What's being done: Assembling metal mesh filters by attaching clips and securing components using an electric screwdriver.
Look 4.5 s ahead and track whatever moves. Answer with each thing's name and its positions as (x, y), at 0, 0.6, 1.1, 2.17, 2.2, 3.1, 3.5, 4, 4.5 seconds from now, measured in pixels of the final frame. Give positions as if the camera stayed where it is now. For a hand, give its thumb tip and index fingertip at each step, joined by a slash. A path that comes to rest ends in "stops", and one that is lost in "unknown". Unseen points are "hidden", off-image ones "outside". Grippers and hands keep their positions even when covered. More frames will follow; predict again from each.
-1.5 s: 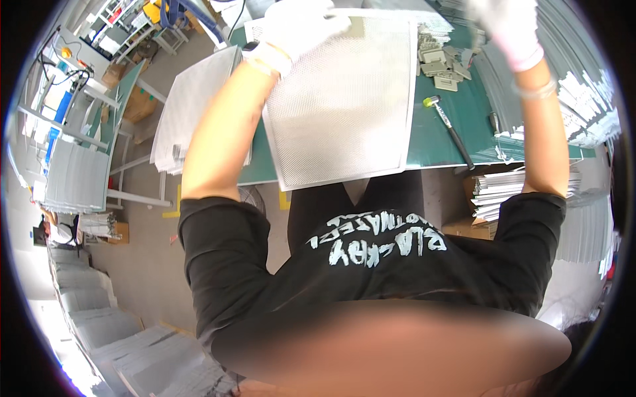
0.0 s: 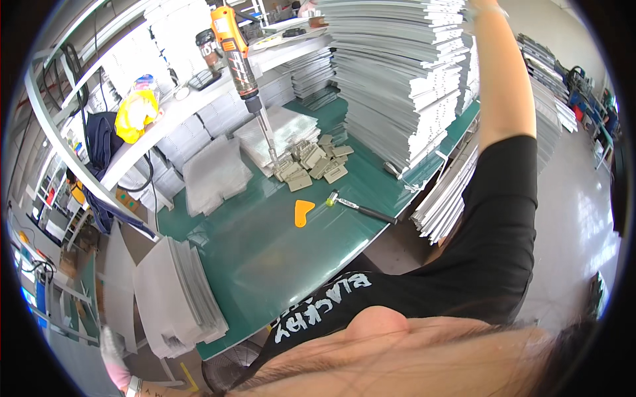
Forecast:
flat grey mesh sheet: hidden (264, 264) (264, 246) (259, 251) (259, 251) hidden hidden hidden hidden
notched metal mesh sheet: hidden hidden hidden (191, 168) (190, 168) (252, 243) (255, 246) (255, 245) (260, 245)
left hand: (104, 331)/(108, 324) (309, 293)/(292, 295) (276, 262)/(251, 250) (157, 193)/(157, 184) (157, 200)/(157, 191) (252, 281)/(231, 278) (254, 282)/(233, 279) (253, 281)/(230, 277) (256, 285)/(245, 270)
right hand: outside (311, 275)/(297, 260) (304, 224)/(305, 206) (297, 253)/(286, 238) (297, 253)/(286, 238) (301, 240)/(292, 223) (300, 243)/(292, 226) (303, 245)/(294, 230) (269, 153)/(281, 138)

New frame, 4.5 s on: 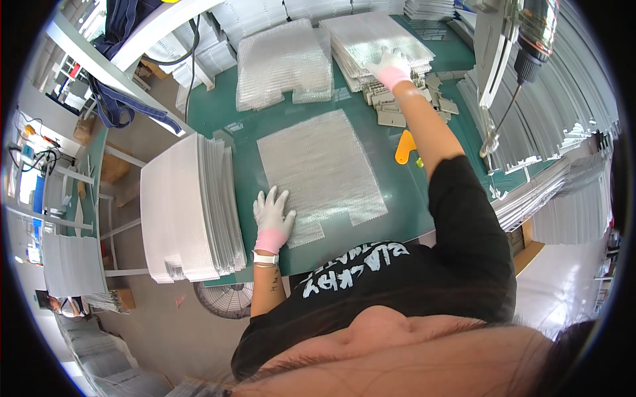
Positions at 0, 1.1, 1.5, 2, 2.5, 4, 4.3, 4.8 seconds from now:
notched metal mesh sheet: (376, 42) (364, 54) (284, 167) (323, 179) (319, 171) (328, 197) stops
left hand: (292, 213)/(285, 191) (321, 224)/(311, 200) (280, 225)/(274, 208) (307, 221)/(276, 197) (303, 207)/(276, 188) (342, 275)/(338, 256) (320, 249)/(328, 242) (316, 264)/(324, 257)
right hand: (366, 63)/(386, 52) (391, 83)/(412, 50) (389, 179)/(402, 135) (374, 192)/(379, 154) (363, 180)/(367, 150) (394, 118)/(389, 103) (393, 126)/(399, 108) (381, 132)/(389, 111)

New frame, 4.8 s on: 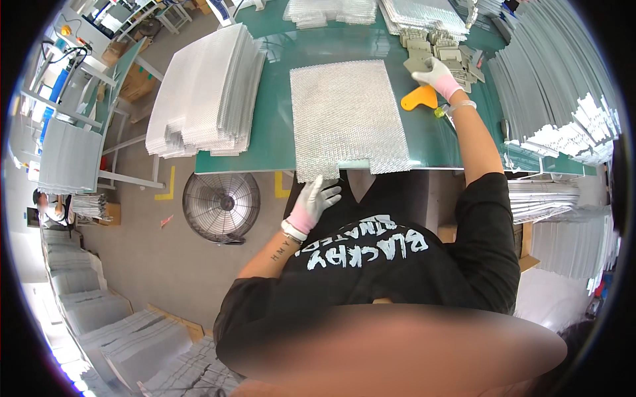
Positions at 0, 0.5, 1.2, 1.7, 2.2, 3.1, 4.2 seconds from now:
grey-beige latch clip: (417, 66) (382, 183) (351, 202) (363, 183) (360, 192) (356, 192) (359, 188)
left hand: (318, 176)/(327, 176) (305, 176)/(302, 183) (301, 177)/(313, 187) (335, 173)/(346, 172) (347, 185)/(354, 191) (347, 189)/(350, 193) (340, 215)/(350, 221)
right hand: (412, 76)/(424, 64) (381, 176)/(368, 154) (349, 204)/(354, 179) (371, 182)/(362, 173) (378, 176)/(374, 179) (379, 175)/(375, 181) (359, 195)/(349, 202)

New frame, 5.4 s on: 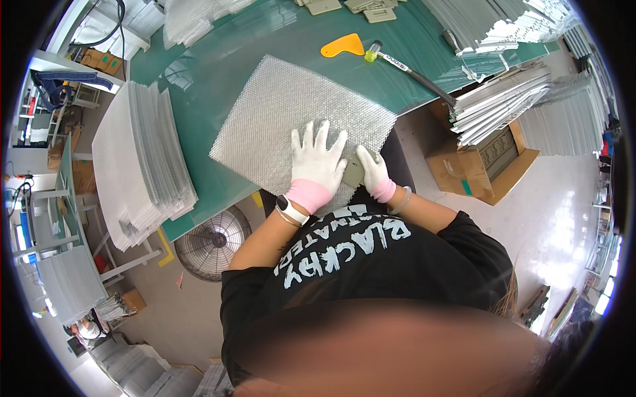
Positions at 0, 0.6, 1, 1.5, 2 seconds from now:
notched metal mesh sheet: (301, 129) (296, 118) (288, 121) (280, 132) (279, 132)
grey-beige latch clip: (353, 173) (341, 154) (322, 171) (306, 185) (307, 186)
orange plastic scraper: (344, 46) (344, 46) (344, 46) (351, 55) (297, 134)
small black-handled mallet: (409, 72) (409, 72) (411, 64) (410, 59) (408, 52)
left hand: (343, 160)/(343, 131) (342, 162)/(331, 122) (318, 186)/(317, 156) (309, 200)/(290, 171) (313, 200)/(283, 167)
right hand: (359, 148)/(354, 152) (358, 217)/(345, 214) (400, 55)/(384, 47) (354, 54)/(338, 37) (307, 125)/(284, 100)

